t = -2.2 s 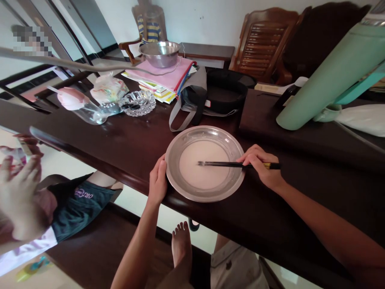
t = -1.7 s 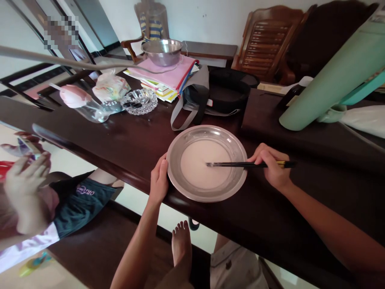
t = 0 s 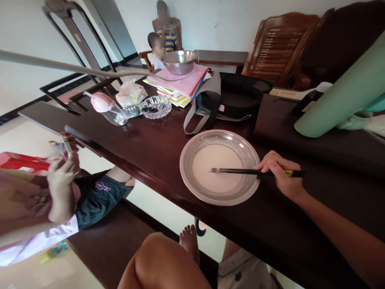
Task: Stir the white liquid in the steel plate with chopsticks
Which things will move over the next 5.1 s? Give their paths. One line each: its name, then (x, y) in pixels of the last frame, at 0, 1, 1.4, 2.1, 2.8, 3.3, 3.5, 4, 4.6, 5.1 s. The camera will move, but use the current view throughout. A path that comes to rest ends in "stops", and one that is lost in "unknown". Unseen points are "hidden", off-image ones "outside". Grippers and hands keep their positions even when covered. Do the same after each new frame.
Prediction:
pair of black chopsticks: (257, 172) (255, 172) (261, 164) (264, 169) (256, 170) (265, 167) (259, 166) (258, 172) (262, 171) (262, 164)

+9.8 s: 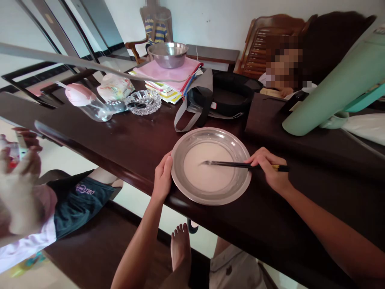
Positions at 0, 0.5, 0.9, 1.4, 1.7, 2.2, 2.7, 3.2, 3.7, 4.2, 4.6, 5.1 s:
pair of black chopsticks: (247, 165) (251, 170) (245, 169) (254, 167) (254, 166) (246, 166) (254, 170) (248, 164) (250, 170) (251, 164) (254, 169) (246, 165)

